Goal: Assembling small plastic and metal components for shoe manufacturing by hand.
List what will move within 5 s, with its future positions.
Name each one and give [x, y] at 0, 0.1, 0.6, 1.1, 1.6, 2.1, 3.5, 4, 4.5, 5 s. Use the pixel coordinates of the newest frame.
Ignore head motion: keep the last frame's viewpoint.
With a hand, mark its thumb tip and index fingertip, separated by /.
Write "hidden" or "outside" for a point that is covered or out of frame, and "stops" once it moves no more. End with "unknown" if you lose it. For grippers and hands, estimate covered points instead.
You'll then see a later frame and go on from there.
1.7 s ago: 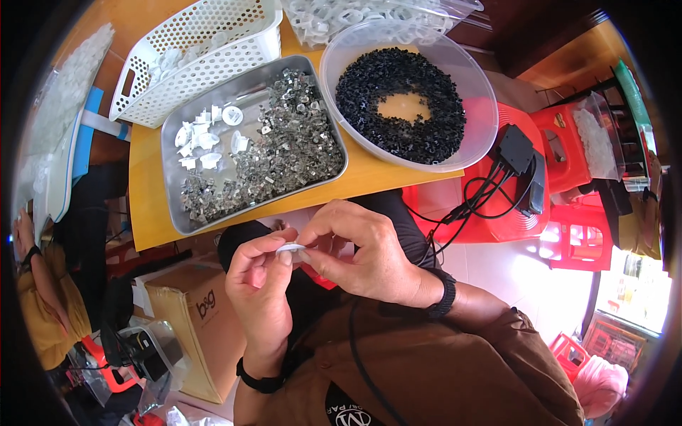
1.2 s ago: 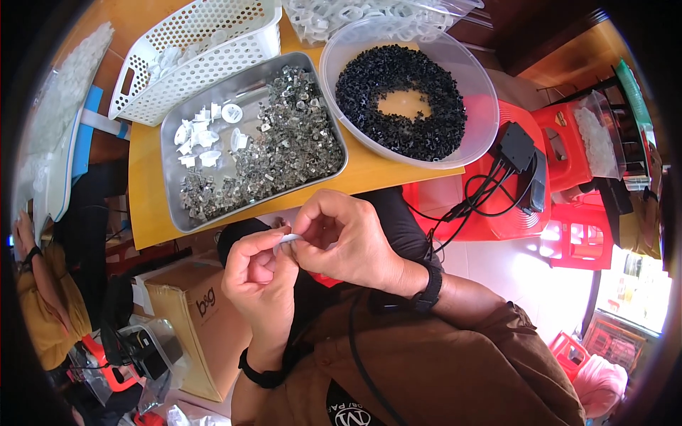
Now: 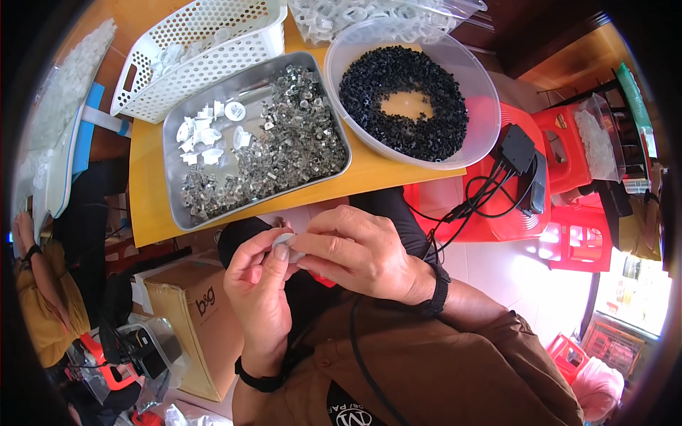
round white plastic housing: [286, 245] [285, 243] [293, 246] [300, 242] [295, 241] [289, 258] [305, 253] [321, 260] [318, 264] [314, 260]
small black plastic insert: hidden hidden hidden hidden hidden hidden hidden [332, 246] [317, 256] [320, 261]
left hand: [279, 249]/[278, 229] [277, 250]/[277, 227] [291, 256]/[284, 230] [301, 258]/[291, 227] [286, 250]/[283, 224] [285, 254]/[281, 239] [300, 248]/[301, 231] [328, 256]/[330, 247] [314, 260]/[320, 254] [316, 262]/[319, 256]
right hand: [309, 260]/[300, 241] [314, 262]/[302, 243] [323, 266]/[308, 244] [317, 260]/[312, 240] [361, 229]/[358, 206] [417, 134]/[416, 122] [412, 135]/[411, 120] [340, 253]/[333, 238] [341, 241]/[334, 229] [334, 265]/[328, 255]

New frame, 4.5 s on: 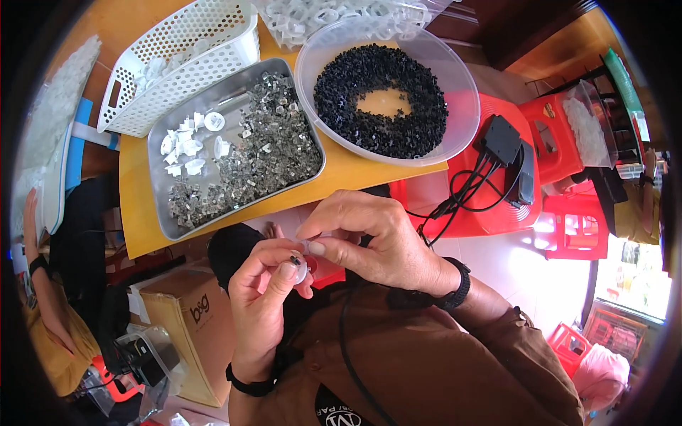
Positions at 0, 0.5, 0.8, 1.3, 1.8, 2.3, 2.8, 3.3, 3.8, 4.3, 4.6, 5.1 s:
round white plastic housing: [297, 267] [293, 264] [290, 261] [286, 259] [288, 263] [287, 265] [291, 266] [283, 264] [288, 254] [295, 260] [293, 257] [295, 250]
small black plastic insert: [295, 260] [299, 264] [297, 262] [304, 249] [291, 256] [286, 258] [288, 257] [283, 255] [286, 256] [290, 255] [292, 254] [295, 252]
left hand: [292, 264]/[299, 257] [295, 266]/[298, 259] [293, 265]/[288, 258] [297, 270]/[280, 243] [305, 273]/[276, 247] [307, 273]/[277, 251] [310, 275]/[281, 253] [302, 268]/[275, 249] [287, 263]/[274, 249] [292, 267]/[280, 259] [290, 260]/[282, 254] [287, 261]/[278, 251]
right hand: [317, 244]/[309, 233] [314, 268]/[305, 259] [312, 265]/[304, 256] [318, 250]/[315, 242] [309, 259]/[307, 252] [307, 261]/[303, 250] [309, 259]/[306, 251] [303, 262]/[300, 250] [299, 257]/[299, 240] [303, 262]/[302, 252] [302, 256]/[306, 251] [301, 258]/[298, 241]

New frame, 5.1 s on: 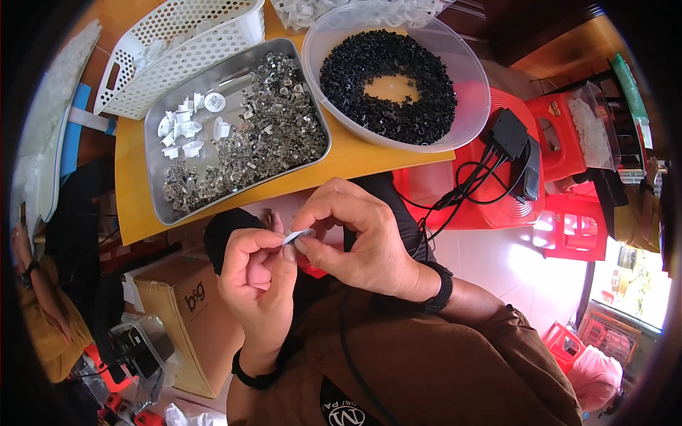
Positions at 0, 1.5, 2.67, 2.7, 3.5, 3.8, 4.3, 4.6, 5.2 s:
round white plastic housing: [297, 236] [295, 244] [298, 248] [298, 248] [309, 233] [305, 239] [288, 253] [282, 256] [267, 262]
left hand: [288, 248]/[280, 237] [297, 260]/[285, 252] [294, 259]/[279, 252] [293, 259]/[278, 252] [319, 268]/[256, 209] [284, 256]/[249, 217] [278, 261]/[268, 246] [279, 262]/[264, 256] [277, 262]/[258, 256]
right hand: [304, 245]/[301, 227] [309, 250]/[304, 237] [317, 250]/[319, 243] [317, 252]/[319, 246] [325, 243]/[324, 225] [322, 242]/[314, 220] [302, 258]/[295, 240] [298, 257]/[292, 246] [289, 267]/[274, 260]

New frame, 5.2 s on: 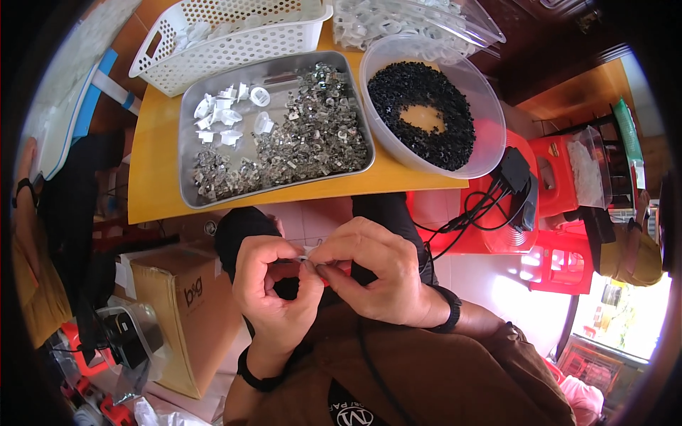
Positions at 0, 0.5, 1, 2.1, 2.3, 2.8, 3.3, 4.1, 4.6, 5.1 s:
round white plastic housing: [305, 258] [304, 253] [314, 244] hidden hidden hidden hidden hidden hidden hidden
round white plastic housing: [260, 97] [260, 97] [260, 97] [260, 97] [262, 102] [272, 124] [282, 261] [263, 251] [276, 246] [294, 241]
small silver metal clip: hidden hidden hidden hidden hidden hidden hidden hidden [302, 164] [310, 243]
left hand: [310, 260]/[296, 251] [306, 260]/[290, 252] [308, 258]/[296, 253] [278, 270]/[187, 231] [293, 277]/[190, 230] [248, 288]/[226, 305] [262, 278]/[268, 227] [259, 259]/[250, 229] [272, 256]/[258, 227] [280, 252]/[279, 221]
right hand: [325, 265]/[318, 256] [323, 262]/[314, 251] [323, 250]/[326, 234] [263, 107]/[246, 83] [276, 106]/[261, 98] [297, 138]/[278, 112] [297, 276]/[287, 260] [314, 152]/[312, 155] [314, 163]/[311, 156] [320, 239]/[318, 233]

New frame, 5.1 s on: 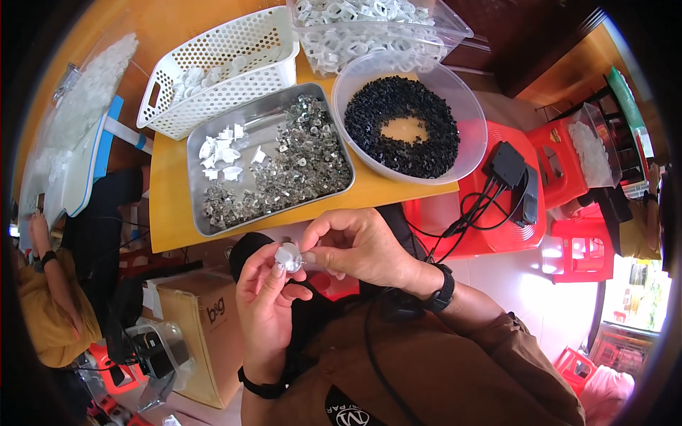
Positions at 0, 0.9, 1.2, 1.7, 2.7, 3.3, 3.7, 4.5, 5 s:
round white plastic housing: [288, 258] [298, 266] [292, 270] [299, 267] [296, 269] [297, 273] [300, 267] [307, 270] [307, 271]
left hand: [277, 268]/[275, 242] [273, 260]/[296, 244] [267, 263]/[296, 260] [280, 266]/[294, 251] [268, 264]/[299, 258] [268, 263]/[300, 259] [288, 268]/[298, 248] [286, 269]/[310, 259] [294, 274]/[303, 256]
right hand: [309, 255]/[306, 250] [317, 258]/[316, 251] [317, 263]/[313, 261] [322, 257]/[320, 253] [322, 261]/[318, 259] [320, 275]/[312, 270] [323, 271]/[320, 266] stops

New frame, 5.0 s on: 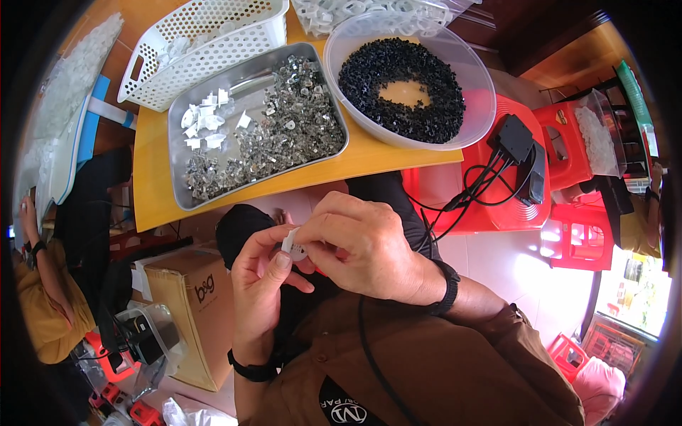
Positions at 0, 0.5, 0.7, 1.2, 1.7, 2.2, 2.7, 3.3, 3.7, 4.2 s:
left hand: [279, 249]/[291, 228] [290, 250]/[293, 227] [295, 248]/[295, 223] [282, 240]/[291, 220] [289, 241]/[291, 217] [288, 246]/[293, 225] [299, 250]/[298, 231] [287, 250]/[288, 231] [281, 248]/[289, 229] [280, 253]/[286, 232]

